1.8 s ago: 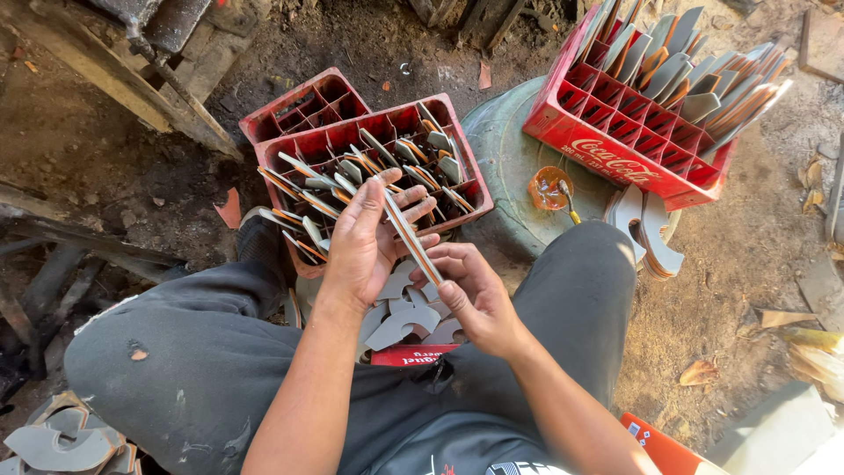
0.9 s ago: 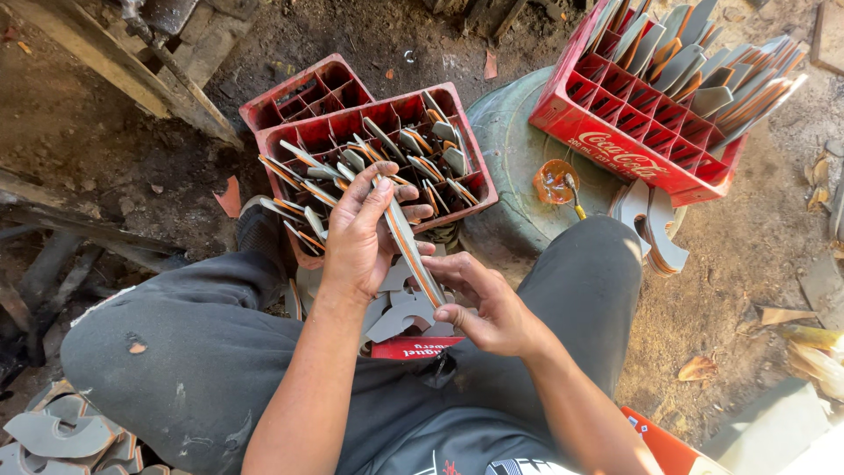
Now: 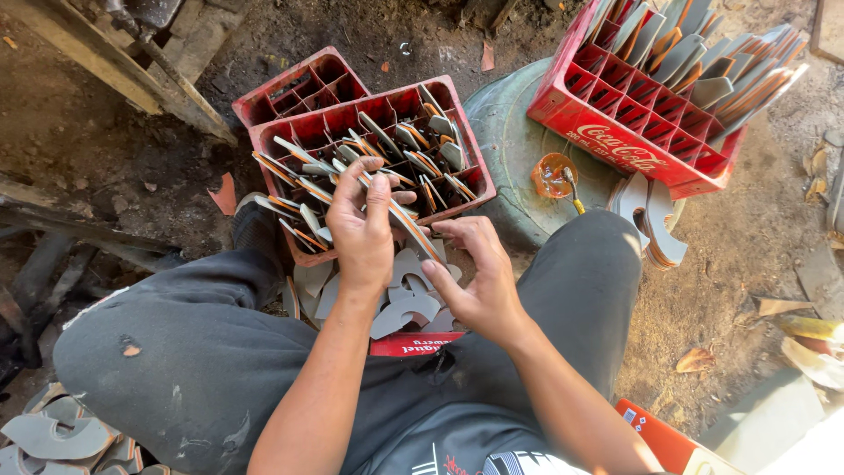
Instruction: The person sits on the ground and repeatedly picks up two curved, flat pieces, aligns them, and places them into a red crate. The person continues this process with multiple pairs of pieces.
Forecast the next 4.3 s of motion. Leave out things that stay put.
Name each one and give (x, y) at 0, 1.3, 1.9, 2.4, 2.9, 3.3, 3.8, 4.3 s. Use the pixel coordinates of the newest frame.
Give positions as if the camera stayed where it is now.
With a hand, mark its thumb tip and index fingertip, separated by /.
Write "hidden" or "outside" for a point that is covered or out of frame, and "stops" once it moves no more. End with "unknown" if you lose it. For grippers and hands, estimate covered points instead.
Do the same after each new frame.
grey and orange stack of curved pieces: (410, 227) (394, 253) (401, 273) (399, 270) (400, 267) (396, 257) (420, 243) (398, 220)
left hand: (380, 181)/(381, 164) (335, 172)/(373, 218) (347, 183)/(374, 236) (336, 173)/(360, 228) (329, 177)/(359, 237) (311, 176)/(382, 222) (430, 226)/(437, 227) (349, 198)/(377, 201)
right hand: (427, 267)/(436, 228) (413, 278)/(409, 250) (405, 290)/(404, 274) (399, 298)/(396, 283) (411, 239)/(399, 277) (429, 224)/(412, 264) (447, 220)/(425, 246) (450, 193)/(448, 206)

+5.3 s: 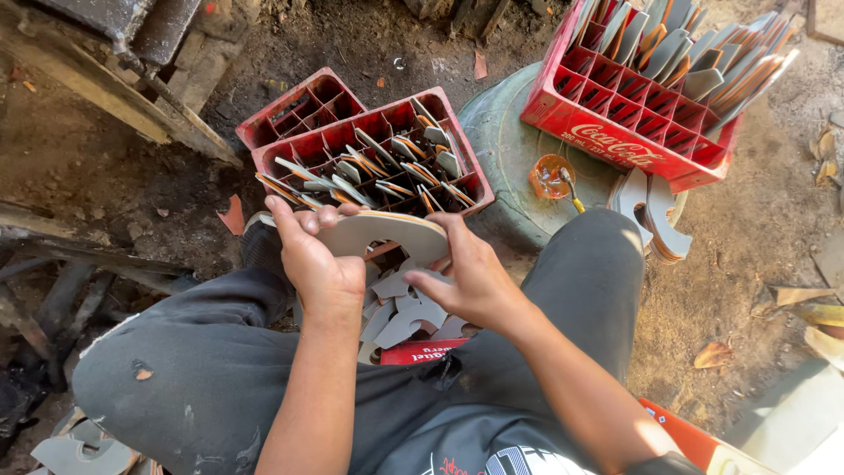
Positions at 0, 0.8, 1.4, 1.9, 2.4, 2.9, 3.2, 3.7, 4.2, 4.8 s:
grey and orange stack of curved pieces: (382, 230) (404, 236) (397, 241) (389, 250) (399, 305) stops
grey and orange stack of curved pieces: (280, 189) (280, 189) (280, 189) (280, 189) (280, 189) (280, 189) (280, 189) (287, 185) (274, 178) (310, 174)
left hand: (269, 206)/(311, 233) (304, 206)/(352, 232) (302, 212)/(359, 241) (305, 193)/(359, 189) (340, 216)/(361, 270) (187, 192)/(185, 190) (280, 181)/(254, 170) (295, 187)/(278, 176) (268, 165)/(263, 162) (298, 134)/(315, 145)
right hand: (410, 274)/(429, 228) (415, 257)/(433, 218) (417, 260)/(420, 232) (401, 296)/(399, 292) (401, 332)/(415, 321) (419, 316)/(415, 295) (426, 322)/(424, 311) (426, 318)/(426, 310) (397, 321)/(391, 310) (355, 195)/(368, 181)

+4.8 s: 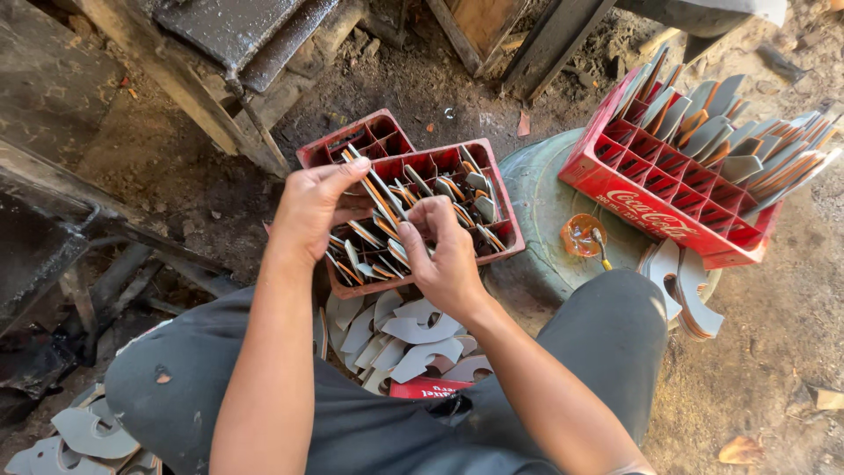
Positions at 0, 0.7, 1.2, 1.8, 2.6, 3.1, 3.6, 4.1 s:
grey and orange stack of curved pieces: (380, 197) (459, 218) (389, 259) (379, 263) (370, 257) stops
left hand: (358, 163)/(370, 174) (354, 207)/(361, 189) (357, 206)/(374, 207) (334, 209)/(376, 218) (356, 202)/(366, 189) (358, 201)/(369, 190) (353, 201)/(365, 189) (349, 202)/(360, 190)
right hand: (399, 223)/(413, 213) (497, 231)/(504, 231) (436, 264)/(452, 254) (415, 278)/(429, 246) (395, 275)/(403, 261) (415, 294)/(403, 254) (432, 314)/(414, 261) (430, 326)/(411, 274)

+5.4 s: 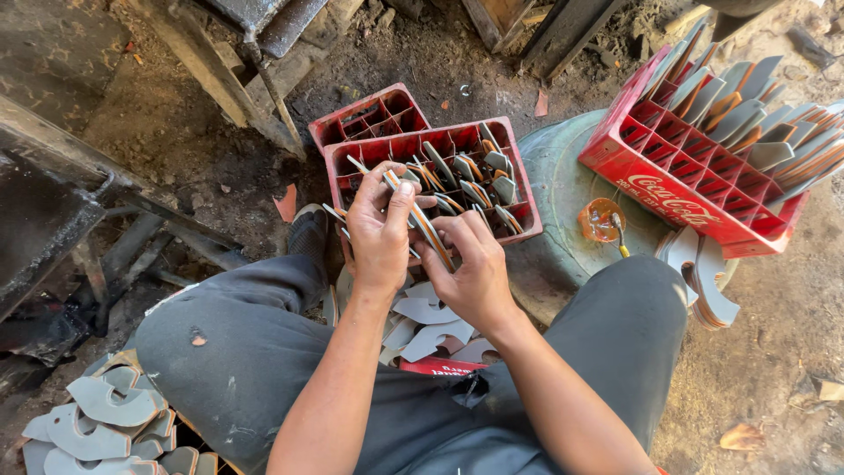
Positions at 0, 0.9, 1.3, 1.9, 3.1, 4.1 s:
grey and orange stack of curved pieces: (423, 222) (431, 212) (434, 251) (458, 286) (457, 275) (435, 307)
left hand: (407, 186)/(404, 166) (363, 167)/(344, 144) (357, 173)/(391, 233) (478, 273)/(475, 264) (277, 151)/(275, 147) (373, 195)/(332, 144)
right hand: (422, 248)/(429, 229) (449, 231)/(454, 230) (453, 224)/(439, 250) (451, 288)/(450, 306) (483, 286)/(482, 284) (445, 342)/(445, 327)

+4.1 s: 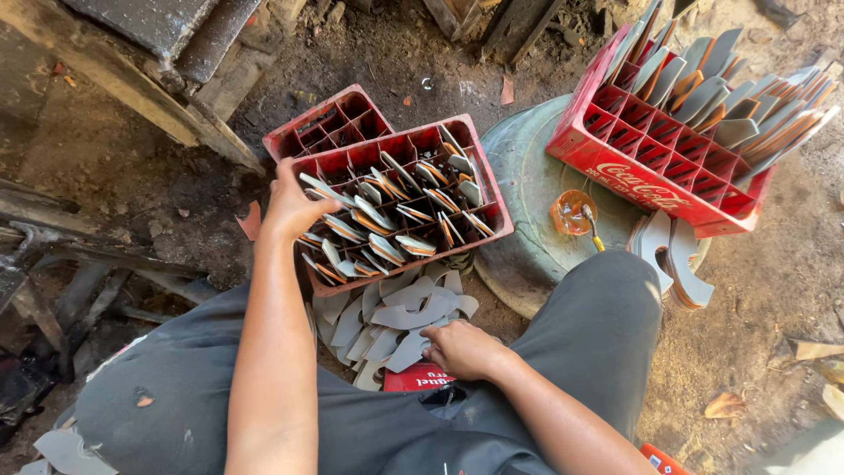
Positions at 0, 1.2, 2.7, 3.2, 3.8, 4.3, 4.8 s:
thick bunch of grey and orange curved pieces: (324, 190) (341, 200) (398, 241) (410, 242) (486, 193) (411, 231) (435, 234)
left hand: (338, 206)/(288, 158) (339, 219)/(343, 189) (343, 124)/(333, 132) (367, 211)/(388, 208) (343, 213)/(357, 207) (356, 206)/(382, 210) (340, 204)/(358, 209)
right hand: (425, 353)/(425, 336) (426, 348)/(427, 330) (423, 270)/(425, 256) (437, 259)/(430, 272) (502, 242)/(486, 245) (436, 255)/(433, 266) (454, 261)/(465, 244)

